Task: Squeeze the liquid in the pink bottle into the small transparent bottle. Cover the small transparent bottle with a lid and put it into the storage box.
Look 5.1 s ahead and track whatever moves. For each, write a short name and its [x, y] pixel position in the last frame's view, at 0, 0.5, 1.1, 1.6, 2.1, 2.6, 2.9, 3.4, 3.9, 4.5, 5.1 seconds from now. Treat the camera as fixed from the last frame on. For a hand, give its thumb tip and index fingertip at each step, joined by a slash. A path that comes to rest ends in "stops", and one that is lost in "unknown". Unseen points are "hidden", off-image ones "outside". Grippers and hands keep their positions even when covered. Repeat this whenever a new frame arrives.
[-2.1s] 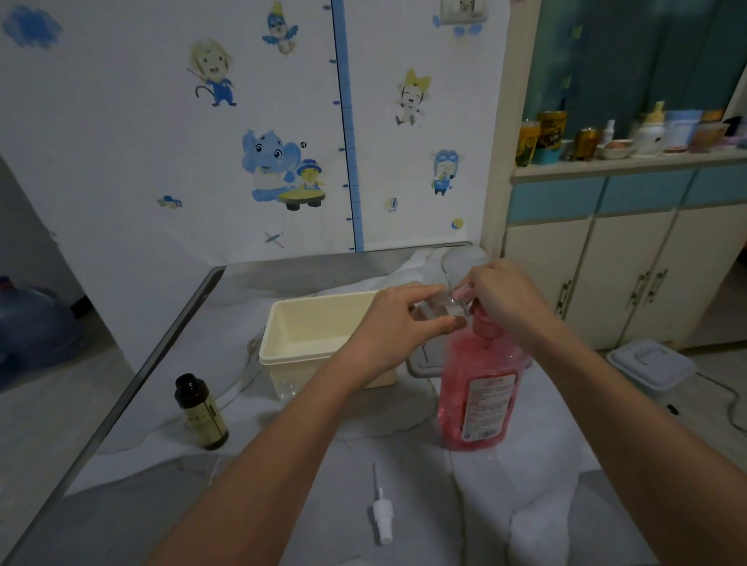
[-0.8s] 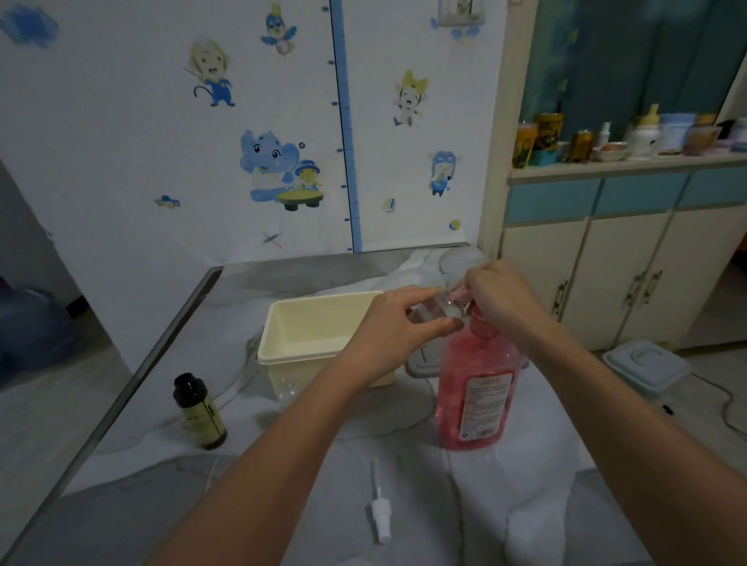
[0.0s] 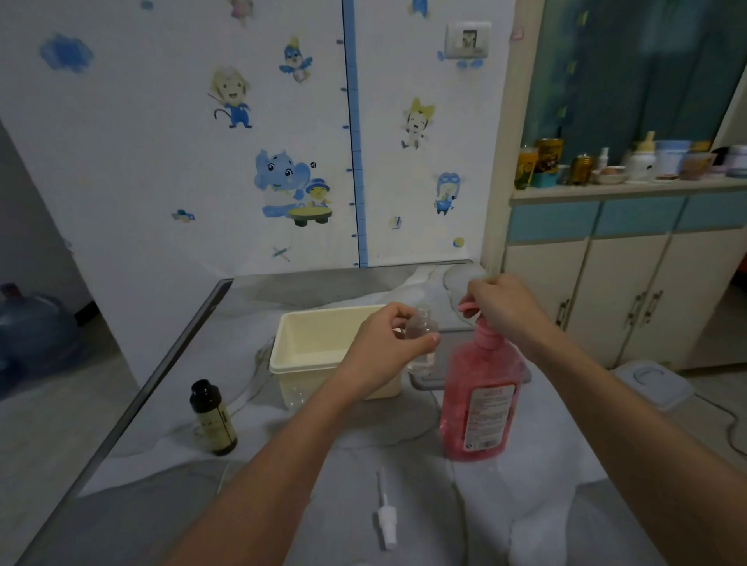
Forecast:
small clear bottle: [420, 338] [397, 353] [380, 378] [382, 376] [387, 382] [385, 383] [385, 377] [383, 380] [396, 391] [386, 389] [392, 386]
white spray cap with tube: [388, 523] [388, 523] [387, 527] [382, 505] [395, 326] [396, 301] [390, 324] [392, 344] [406, 346] [394, 352] [395, 355]
left hand: [440, 337]/[424, 321] [414, 356]/[399, 344] [398, 370]/[380, 357] [401, 373]/[383, 357] [403, 383]/[386, 360] [408, 380]/[385, 356] [408, 375]/[389, 351] [408, 382]/[395, 357] [418, 392]/[409, 364] [411, 392]/[392, 364] [415, 390]/[398, 365]
right hand: [474, 289]/[456, 305] [406, 317]/[401, 314] [402, 514]/[369, 511] [389, 510]/[371, 494] [395, 340]/[395, 306] [394, 312]/[401, 280] [385, 330]/[391, 305] [384, 354]/[381, 338] [373, 361]/[420, 356] [390, 370]/[384, 350] [375, 361]/[409, 351]

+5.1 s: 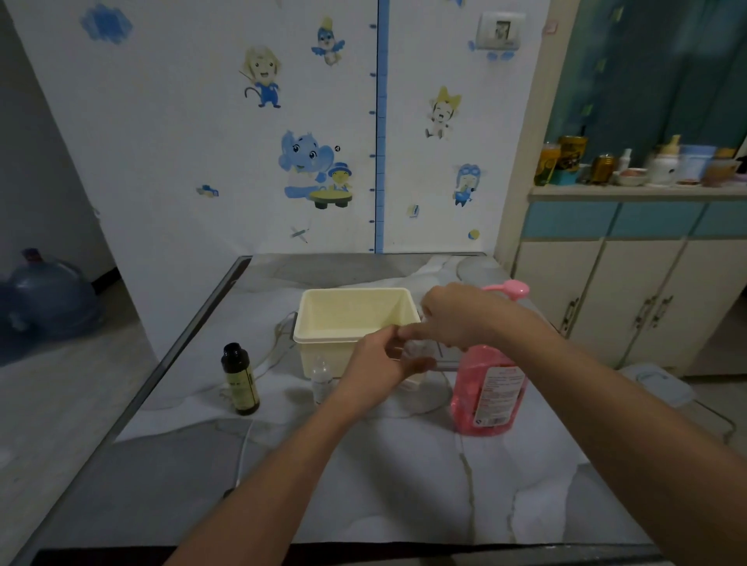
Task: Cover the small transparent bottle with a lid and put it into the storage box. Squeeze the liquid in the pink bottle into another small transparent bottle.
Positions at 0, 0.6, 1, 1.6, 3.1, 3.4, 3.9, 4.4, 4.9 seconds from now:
small clear bottle: [416, 356] [411, 364] [403, 377] [392, 395] [398, 398] stops
white spray cap with tube: [418, 329] [418, 332] [408, 347] [395, 368] hidden hidden hidden hidden hidden
small clear labelled bottle: [321, 383] [321, 383] [321, 383] [321, 383] [425, 314] [450, 308] [469, 300] [471, 305] [466, 308]
left hand: [434, 363]/[419, 341] [431, 368]/[414, 344] [419, 370]/[409, 353] [404, 402]/[395, 368] [437, 322]/[428, 294] [460, 319]/[450, 288] [480, 312]/[477, 283] [482, 318]/[483, 289] [477, 321]/[478, 291]
right hand: [399, 334]/[431, 328] [402, 342]/[417, 331] [394, 338]/[412, 336] [387, 355]/[401, 354] [508, 245]/[492, 260] [496, 276]/[479, 288] [483, 288]/[478, 289] [478, 310]/[479, 295] [491, 290]/[479, 302]

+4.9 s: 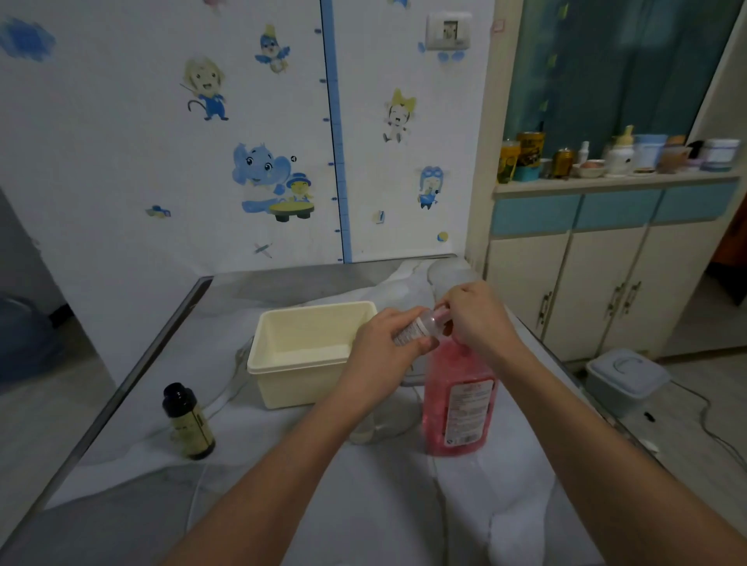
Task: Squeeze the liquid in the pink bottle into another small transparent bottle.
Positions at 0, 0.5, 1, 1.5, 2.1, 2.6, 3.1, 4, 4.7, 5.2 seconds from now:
right hand: [451, 301]/[440, 315] [450, 296]/[435, 310] [431, 323]/[427, 306] [448, 294]/[435, 308] [440, 311]/[430, 312] [436, 300]/[427, 305] [432, 314]/[425, 306] [448, 297]/[435, 311] [450, 298]/[438, 310] [433, 315]/[434, 311]

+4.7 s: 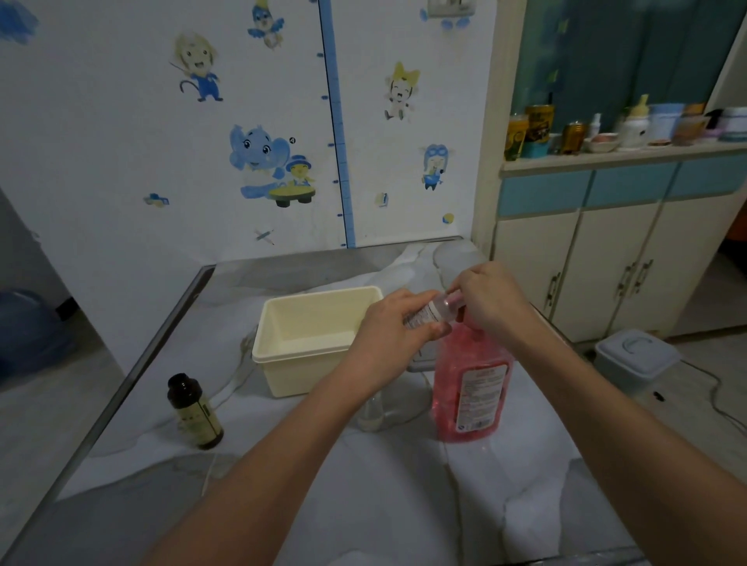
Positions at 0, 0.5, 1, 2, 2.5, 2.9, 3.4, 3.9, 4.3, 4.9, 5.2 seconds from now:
left hand: [449, 325]/[452, 295] [449, 320]/[454, 293] [449, 317]/[454, 289] [450, 325]/[454, 296] [449, 326]/[454, 298] [448, 319]/[449, 286] [448, 317]/[449, 282] [448, 314]/[451, 281] [447, 324]/[448, 291] [448, 323]/[449, 292] [448, 316]/[449, 282]
right hand: [460, 281]/[447, 293] [443, 298]/[443, 295] [458, 275]/[444, 289] [440, 293]/[436, 288] [458, 282]/[445, 298] [443, 285]/[442, 286] [459, 273]/[445, 287] [458, 273]/[444, 288] [454, 280]/[440, 293] [450, 290]/[442, 297] [448, 281]/[442, 289]

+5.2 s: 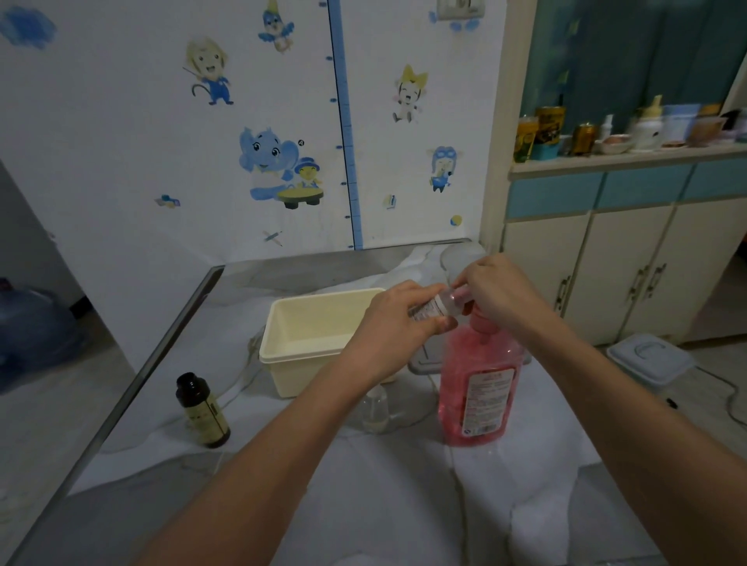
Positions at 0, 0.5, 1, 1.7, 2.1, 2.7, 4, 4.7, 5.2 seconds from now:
right hand: [455, 284]/[449, 292] [463, 281]/[453, 293] [465, 282]/[451, 298] [447, 291]/[445, 289] [458, 314]/[459, 306] [444, 306]/[444, 285] [447, 292]/[445, 290] [459, 290]/[457, 293] [459, 315]/[456, 293]

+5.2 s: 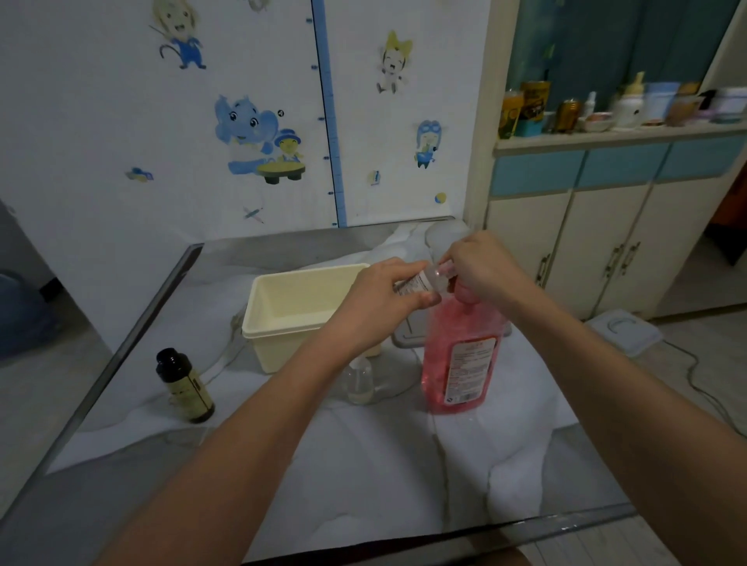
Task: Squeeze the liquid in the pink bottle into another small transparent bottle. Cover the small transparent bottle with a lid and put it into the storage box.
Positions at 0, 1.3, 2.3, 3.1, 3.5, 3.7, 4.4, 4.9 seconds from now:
small clear labelled bottle: [417, 284] [399, 305] [285, 319] [278, 342] [288, 339] [287, 336] [290, 336] [295, 341]
white spray cap with tube: hidden hidden [254, 494] [243, 326] [260, 237] [258, 255] [269, 290] [283, 297]
left hand: [439, 296]/[444, 270] [415, 298]/[405, 283] [294, 317]/[283, 303] [279, 334]/[279, 322] [299, 336]/[286, 316] [297, 330]/[286, 309] [299, 329]/[293, 307] [305, 335]/[298, 315]
right hand: [442, 287]/[440, 265] [448, 257]/[440, 268] [285, 452]/[244, 451] [253, 344]/[237, 309] [268, 245]/[267, 213] [260, 262]/[261, 231] [271, 303]/[266, 270] [280, 306]/[271, 287]

